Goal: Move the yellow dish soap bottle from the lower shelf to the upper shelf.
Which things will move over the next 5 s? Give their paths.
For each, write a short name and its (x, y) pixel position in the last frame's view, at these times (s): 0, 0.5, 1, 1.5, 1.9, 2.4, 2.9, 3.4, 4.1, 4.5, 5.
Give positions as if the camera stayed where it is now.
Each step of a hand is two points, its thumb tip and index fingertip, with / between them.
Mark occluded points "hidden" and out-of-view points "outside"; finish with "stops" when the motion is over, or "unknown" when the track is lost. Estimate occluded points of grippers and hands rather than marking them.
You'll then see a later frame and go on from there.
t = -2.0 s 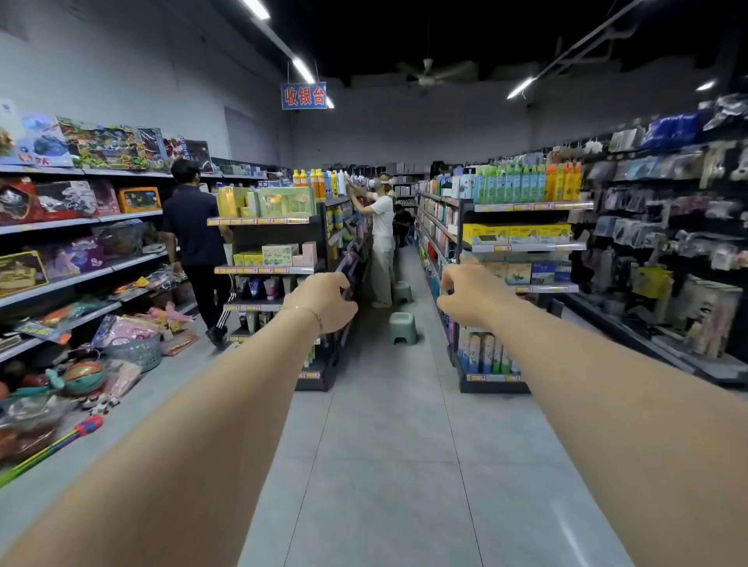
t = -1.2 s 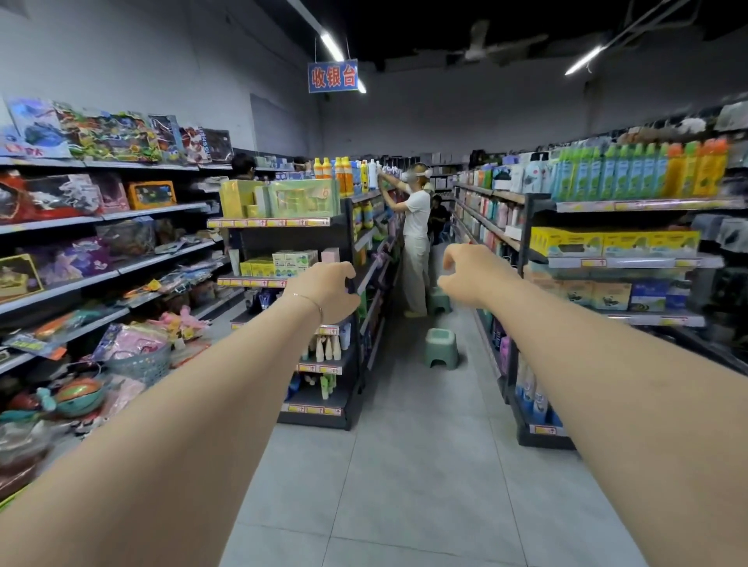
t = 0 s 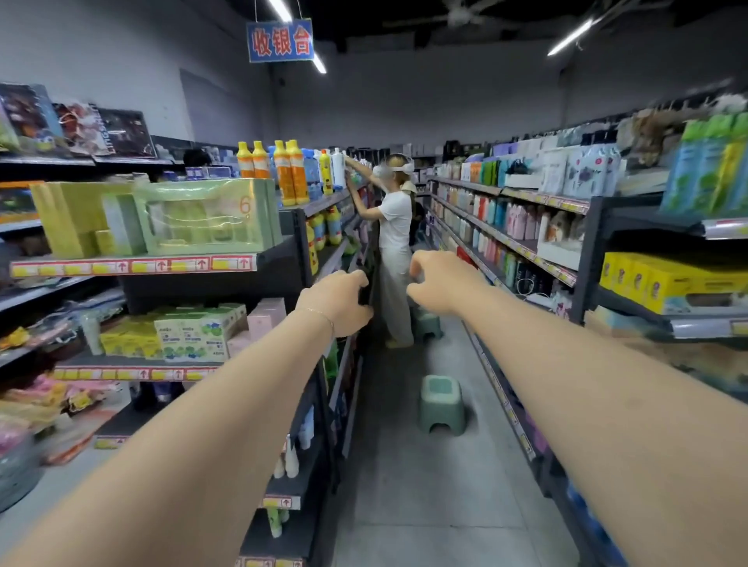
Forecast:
left hand: (371, 305)/(366, 282) (391, 246)/(386, 239) (380, 234)/(377, 228) (365, 221)/(360, 216) (359, 221)/(354, 216) (353, 232)/(347, 229) (348, 262)/(344, 260) (348, 279)/(344, 274) (331, 291)/(323, 287) (322, 294)/(315, 292) (322, 294)/(316, 290)
right hand: (411, 284)/(412, 278) (426, 228)/(425, 224) (404, 223)/(403, 222) (383, 213)/(384, 211) (374, 213)/(371, 211) (358, 227)/(354, 225) (350, 256)/(343, 254) (342, 272)/(335, 270) (337, 288)/(330, 286) (324, 291)/(319, 292) (323, 295)/(317, 294)

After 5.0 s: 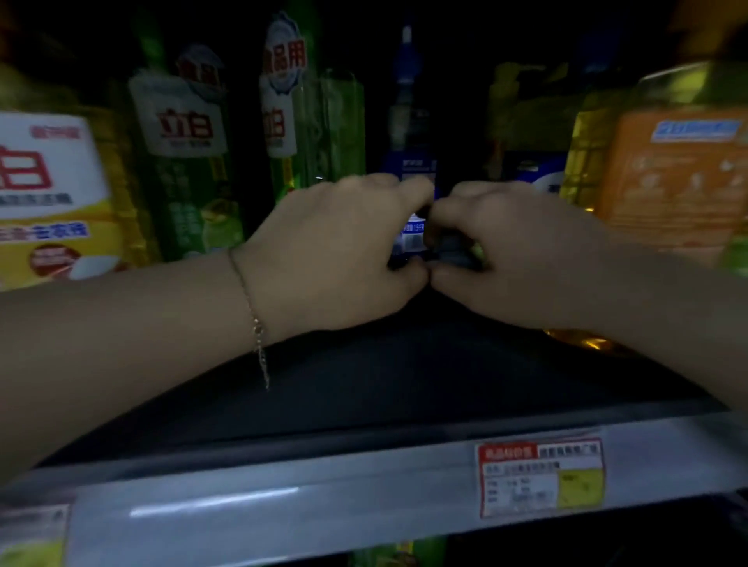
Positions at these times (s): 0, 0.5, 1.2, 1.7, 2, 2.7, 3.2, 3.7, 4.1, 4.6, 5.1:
yellow pump dish soap bottle: (666, 187) (666, 187) (666, 187) (649, 203) (636, 200) (554, 216) (497, 212) (389, 207) (321, 208) (273, 161) outside
left hand: (435, 255)/(426, 214) (447, 285)/(428, 227) (554, 310)/(515, 247) (616, 266)/(585, 216) (614, 263)/(552, 222) (587, 349)/(548, 264) (552, 329)/(456, 205) (459, 329)/(364, 208) (353, 314)/(283, 212) (284, 346)/(173, 138) unknown
right hand: (423, 264)/(427, 246) (468, 278)/(471, 249) (581, 297)/(571, 258) (616, 225)/(609, 215) (675, 244)/(710, 205) (526, 265)/(582, 181) (528, 278)/(527, 190) (416, 262)/(428, 177) (312, 304)/(363, 192) (245, 328)/(340, 103) unknown

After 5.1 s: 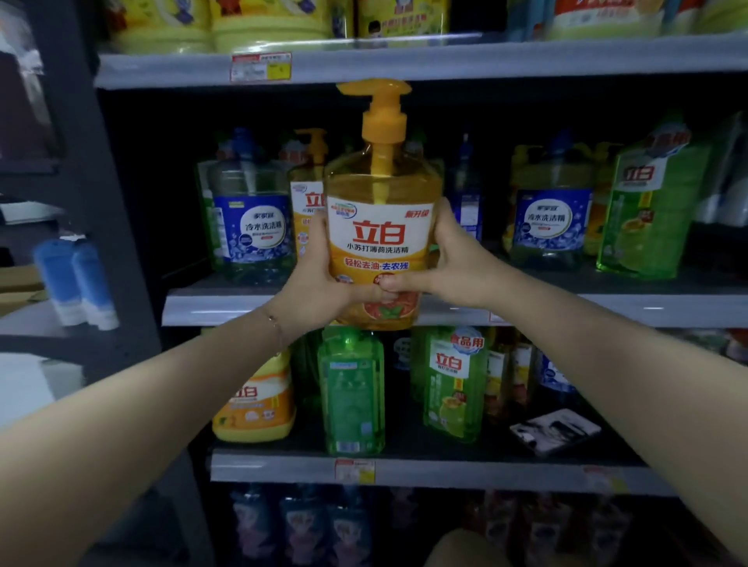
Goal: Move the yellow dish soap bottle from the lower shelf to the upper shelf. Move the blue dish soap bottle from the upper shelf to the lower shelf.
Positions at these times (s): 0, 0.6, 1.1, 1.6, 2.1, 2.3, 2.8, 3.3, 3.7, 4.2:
yellow pump dish soap bottle: (382, 228) (324, 370) (412, 389) (461, 384) (426, 302) (422, 248) (410, 208) (405, 217) stops
left hand: (385, 295)/(349, 216) (340, 422)/(316, 359) (420, 436)/(395, 373) (471, 423)/(446, 361) (429, 341)/(416, 287) (425, 290)/(408, 239) (418, 233)/(396, 195) (377, 233)/(369, 202) (276, 236)/(219, 221) (272, 245)/(234, 223)
right hand: (383, 283)/(405, 202) (331, 412)/(342, 334) (420, 424)/(423, 358) (469, 418)/(471, 346) (442, 326)/(437, 278) (438, 274)/(430, 225) (422, 226)/(420, 191) (402, 226)/(403, 210) (287, 259)/(284, 236) (264, 260)/(280, 233)

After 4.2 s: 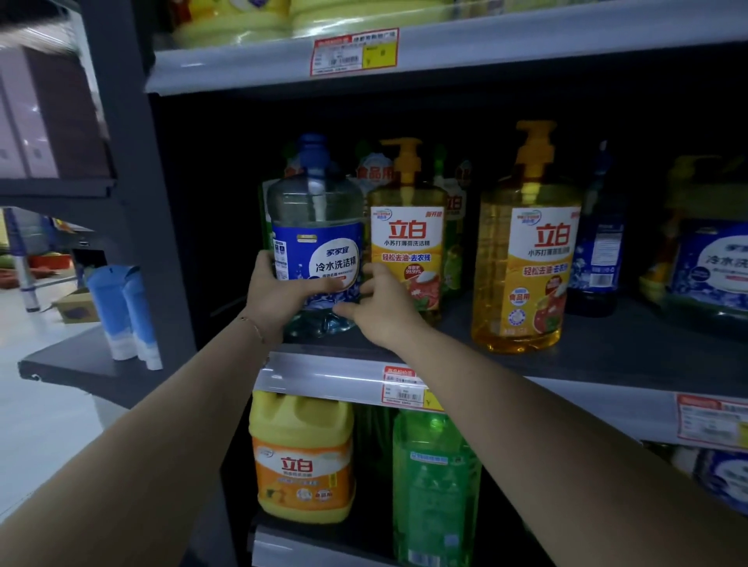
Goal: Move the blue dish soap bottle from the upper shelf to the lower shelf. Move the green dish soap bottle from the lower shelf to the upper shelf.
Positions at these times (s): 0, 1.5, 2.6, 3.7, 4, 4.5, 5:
clear blue-label dish soap bottle: (319, 249) outside outside outside stops
green pump dish soap bottle: (650, 546) (650, 546) (650, 546) (650, 546) (718, 538) (660, 517) outside
left hand: (344, 286)/(299, 256) outside outside outside (606, 537)/(598, 520) (584, 515)/(524, 430) outside/(547, 463)
right hand: (334, 306)/(354, 270) outside outside outside (620, 529)/(619, 471) (585, 501)/(602, 446) (598, 551)/(599, 457)

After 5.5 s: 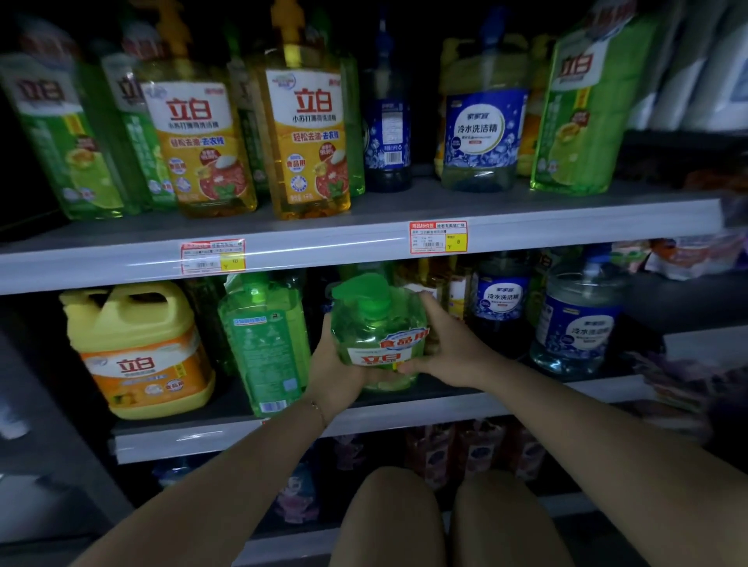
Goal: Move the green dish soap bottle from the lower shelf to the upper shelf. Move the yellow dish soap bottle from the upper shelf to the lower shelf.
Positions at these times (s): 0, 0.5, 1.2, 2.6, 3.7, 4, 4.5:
green pump dish soap bottle: (379, 337) (418, 284) (407, 125) (84, 130) (77, 138) stops
yellow pump dish soap bottle: (199, 131) (199, 131) (199, 131) (199, 131) (202, 132) (197, 132) (182, 108)
left hand: (393, 374)/(358, 324) (437, 324)/(397, 254) (428, 146)/(374, 81) (78, 130)/outside (210, 159)/(172, 127) (210, 176)/(169, 131) (201, 171)/(138, 93)
right hand: (396, 368)/(398, 302) (444, 306)/(441, 228) (438, 125)/(438, 54) (79, 106)/(101, 89) (194, 158)/(236, 126) (206, 166)/(232, 127) (187, 149)/(205, 70)

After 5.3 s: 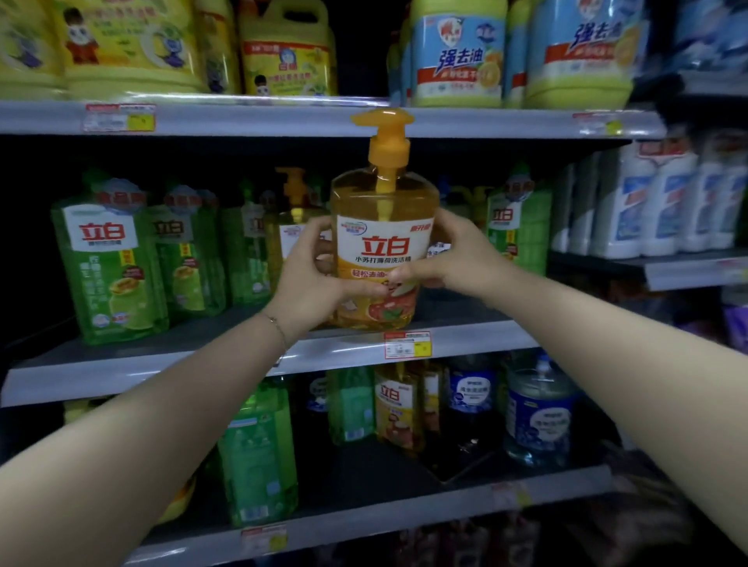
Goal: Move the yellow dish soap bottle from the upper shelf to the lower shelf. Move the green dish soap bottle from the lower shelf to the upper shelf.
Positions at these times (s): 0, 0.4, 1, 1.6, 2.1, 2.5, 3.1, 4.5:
yellow pump dish soap bottle: (381, 240) (443, 284) (426, 365) (381, 413) (346, 430) (338, 413) (330, 414) (330, 414)
green dish soap bottle with teal label: (258, 454) (258, 454) (258, 454) (258, 454) (258, 454) (258, 454) (258, 454) (242, 438)
left hand: (384, 293)/(349, 227) (442, 326)/(409, 269) (423, 399)/(396, 346) (384, 446)/(357, 394) (347, 459)/(329, 416) (338, 432)/(319, 411) (300, 466)/(299, 461) (256, 484)/(234, 409)
right hand: (390, 277)/(397, 220) (453, 313)/(454, 260) (436, 391)/(434, 340) (394, 439)/(393, 386) (357, 456)/(355, 407) (345, 434)/(351, 406) (293, 452)/(299, 416) (244, 479)/(258, 394)

